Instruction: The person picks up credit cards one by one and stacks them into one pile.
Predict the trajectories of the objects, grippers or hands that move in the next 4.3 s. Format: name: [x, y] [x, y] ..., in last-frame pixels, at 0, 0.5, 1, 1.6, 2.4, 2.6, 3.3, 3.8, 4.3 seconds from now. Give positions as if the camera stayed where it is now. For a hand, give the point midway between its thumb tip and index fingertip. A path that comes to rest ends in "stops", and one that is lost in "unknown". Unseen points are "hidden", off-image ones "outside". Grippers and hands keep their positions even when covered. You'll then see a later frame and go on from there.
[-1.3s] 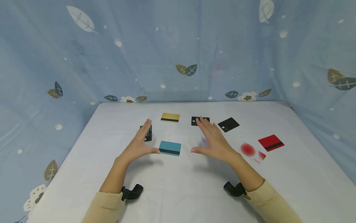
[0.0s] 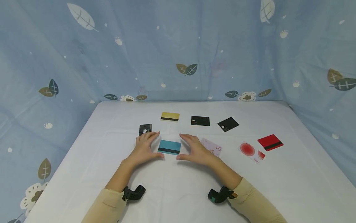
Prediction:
blue card with black stripe: [170, 147] [170, 147] [170, 147] [171, 151] [179, 155] [182, 156] [188, 156] [191, 157] [193, 157]
left hand: [160, 145] [161, 145] [161, 148] [162, 152] [169, 157] [172, 157] [178, 158] [181, 159] [183, 159]
right hand: [177, 147] [176, 149] [176, 149] [179, 152] [187, 157] [189, 158] [196, 159] [200, 160] [201, 160]

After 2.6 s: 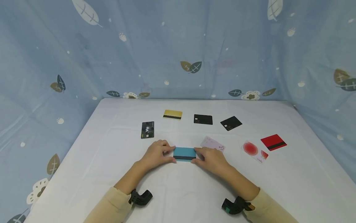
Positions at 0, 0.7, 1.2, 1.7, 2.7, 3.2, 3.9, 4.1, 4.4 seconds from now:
blue card with black stripe: [185, 154] [191, 155] [194, 156] [195, 156] [201, 156] stops
left hand: [174, 155] [181, 157] [184, 157] [185, 158] [191, 158] [193, 158] [191, 155] [191, 154] [191, 151]
right hand: [192, 156] [198, 157] [202, 159] [203, 159] [210, 159] [212, 159] [218, 154] [220, 151] [222, 149]

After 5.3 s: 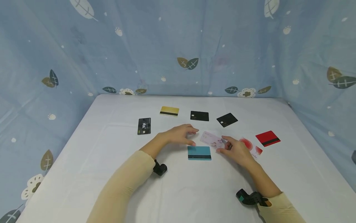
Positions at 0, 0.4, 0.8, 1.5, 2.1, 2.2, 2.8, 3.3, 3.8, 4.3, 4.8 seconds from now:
pale pink floral card: [212, 140] [212, 140] [212, 140] [211, 140] [212, 140] [212, 140] [211, 139] [210, 138] [208, 138] [206, 139] [203, 144]
left hand: [196, 139] [201, 137] [203, 138] [203, 138] [203, 138] [203, 138] [203, 137] [203, 136] [201, 137] [199, 139] [196, 145]
right hand: [220, 145] [220, 145] [219, 146] [219, 145] [218, 145] [218, 145] [218, 144] [216, 142] [215, 142] [212, 144] [209, 146]

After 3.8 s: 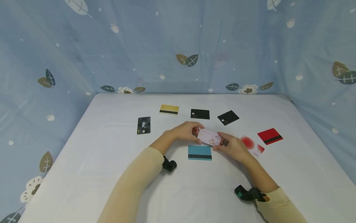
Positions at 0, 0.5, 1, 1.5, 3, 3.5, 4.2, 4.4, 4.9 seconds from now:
pale pink floral card: [209, 138] [207, 139] [204, 144] [202, 149] stops
left hand: [201, 136] [200, 139] [196, 145] [193, 152] [189, 151] [189, 150] [189, 150] [189, 147] [192, 141]
right hand: [216, 141] [214, 143] [210, 146] [207, 152] [207, 152] [206, 152] [207, 151] [208, 150] [219, 145]

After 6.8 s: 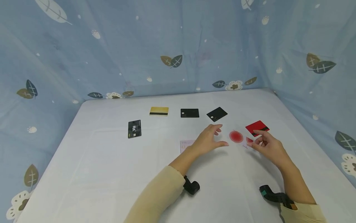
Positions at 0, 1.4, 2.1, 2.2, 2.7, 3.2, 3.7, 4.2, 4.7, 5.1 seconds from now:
white card with red circles: [241, 139] [239, 142] [238, 145] [238, 145] [238, 144] [236, 145] [237, 145] [237, 143] [235, 143] [232, 142]
left hand: [225, 135] [234, 139] [230, 145] [230, 144] [231, 144] [232, 146] [233, 147] [232, 144] [231, 143] [227, 143]
right hand: [252, 139] [245, 146] [244, 149] [244, 149] [246, 148] [245, 149] [246, 149] [248, 144] [245, 147] [243, 146]

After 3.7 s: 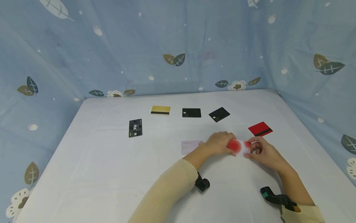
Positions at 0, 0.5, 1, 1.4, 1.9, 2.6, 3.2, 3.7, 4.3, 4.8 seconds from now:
white card with red circles: [240, 147] [240, 146] [238, 145] [235, 145] [227, 142] [213, 141] [203, 140] [196, 140] [193, 145] [193, 147]
left hand: [236, 148] [235, 146] [233, 145] [230, 144] [222, 143] [208, 144] [198, 142] [190, 143] [187, 148] [187, 150]
right hand: [248, 150] [251, 145] [248, 148] [246, 148] [237, 144] [223, 143] [212, 142] [204, 142] [200, 146] [200, 148]

